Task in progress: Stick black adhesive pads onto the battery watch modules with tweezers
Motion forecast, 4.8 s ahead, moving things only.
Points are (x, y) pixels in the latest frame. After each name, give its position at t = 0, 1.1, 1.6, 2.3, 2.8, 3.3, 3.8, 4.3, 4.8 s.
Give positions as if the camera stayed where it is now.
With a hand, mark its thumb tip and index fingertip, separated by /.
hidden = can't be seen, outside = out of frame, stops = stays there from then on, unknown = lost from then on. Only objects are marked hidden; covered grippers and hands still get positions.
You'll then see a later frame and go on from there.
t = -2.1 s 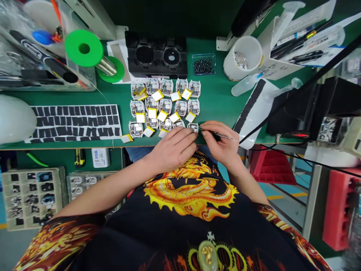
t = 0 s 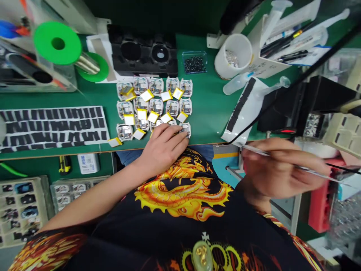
metal tweezers: (288, 163) (256, 140) (258, 138) (209, 128) (196, 126) (197, 125) (194, 132) (198, 116) (321, 146)
left hand: (183, 144)/(189, 141) (220, 151)/(218, 149) (221, 148)/(222, 145) (167, 147)/(171, 140) (174, 143)/(178, 139) (172, 144)/(177, 140) (175, 144)/(178, 140) (175, 143)/(179, 140) (177, 144)/(182, 140)
right hand: (271, 151)/(273, 144) (241, 135)/(238, 134) (246, 133)/(243, 132) (191, 129)/(188, 126) (181, 126)/(177, 127) (182, 124)/(178, 123) (180, 129)/(174, 128) (183, 119)/(181, 119) (219, 135)/(225, 124)

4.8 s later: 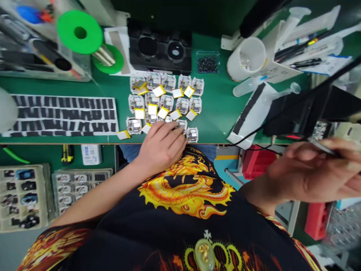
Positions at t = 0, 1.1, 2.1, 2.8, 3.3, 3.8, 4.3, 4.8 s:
metal tweezers: (332, 152) (263, 141) (295, 176) (189, 126) (184, 128) (192, 111) outside (264, 142)
left hand: (184, 142)/(189, 138) (225, 152)/(224, 150) (197, 150)/(201, 145) (169, 143)/(173, 136) (168, 143)/(174, 136) (170, 141)/(173, 135) (172, 141)/(178, 135) (223, 156)/(225, 152)
right hand: (228, 135)/(233, 125) (247, 137)/(244, 135) (264, 161)/(262, 152) (176, 125)/(169, 123) (173, 127)/(165, 124) (173, 115)/(174, 116) outside (249, 139)/(246, 138)

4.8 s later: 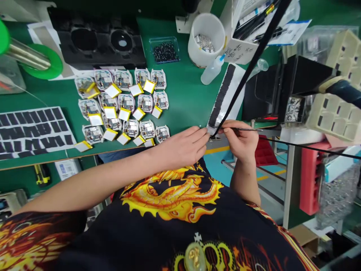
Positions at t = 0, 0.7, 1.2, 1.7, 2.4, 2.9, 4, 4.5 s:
metal tweezers: (240, 129) (239, 127) (246, 125) (200, 132) (125, 119) (124, 122) (336, 144) (241, 131)
left hand: (202, 149)/(204, 145) (203, 147)/(205, 143) (208, 141)/(208, 136) (154, 141)/(152, 135) (124, 143)/(122, 135) (124, 144)/(125, 136) (133, 143)/(131, 135) (203, 150)/(206, 146)
right hand: (224, 128)/(222, 127) (223, 126)/(220, 127) (232, 121)/(233, 119) (169, 128)/(166, 124) (111, 121)/(101, 121) (113, 124)/(101, 123) (237, 126)/(241, 111) (224, 129)/(222, 130)

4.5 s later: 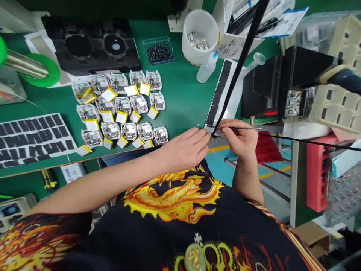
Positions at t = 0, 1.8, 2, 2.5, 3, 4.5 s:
metal tweezers: (240, 128) (159, 123) (105, 119) (86, 124) (87, 130) (312, 119)
left hand: (202, 149)/(205, 145) (135, 151)/(130, 145) (103, 152)/(101, 144) (99, 151)/(102, 144) (99, 151)/(103, 143) (121, 154)/(118, 146)
right hand: (223, 127)/(221, 128) (130, 127)/(121, 123) (87, 128)/(78, 129) (79, 131)/(70, 133) (81, 134)/(67, 136) (272, 105)/(267, 108)

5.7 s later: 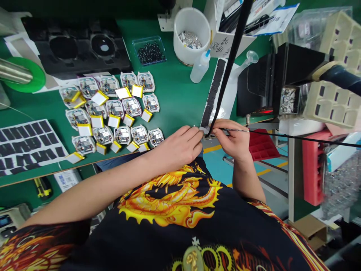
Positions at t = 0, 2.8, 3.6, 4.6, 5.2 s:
blue soldering iron: (345, 78) (171, 115) (171, 75) (183, 76) (172, 73)
left hand: (195, 149)/(198, 144) (115, 92)/(118, 88) (132, 82)/(138, 83) (138, 87)/(149, 86) (129, 74)/(141, 80)
right hand: (213, 129)/(211, 129) (154, 100)/(156, 86) (160, 77)/(159, 75) (168, 75)/(166, 74) (161, 76)/(157, 75)

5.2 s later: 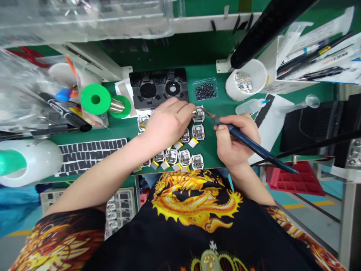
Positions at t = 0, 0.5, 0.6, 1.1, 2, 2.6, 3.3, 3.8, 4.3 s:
blue soldering iron: (247, 141) (236, 137) (234, 137) (234, 136) (235, 136) (238, 138) (233, 136) (231, 135) (236, 137)
right hand: (221, 123)/(219, 123) (212, 123)/(209, 122) (211, 123)/(208, 122) (209, 122)/(207, 122) (212, 123)/(209, 122) (214, 124)/(212, 123) (211, 122)/(207, 122) (210, 123)/(206, 123) (213, 125)/(209, 124)

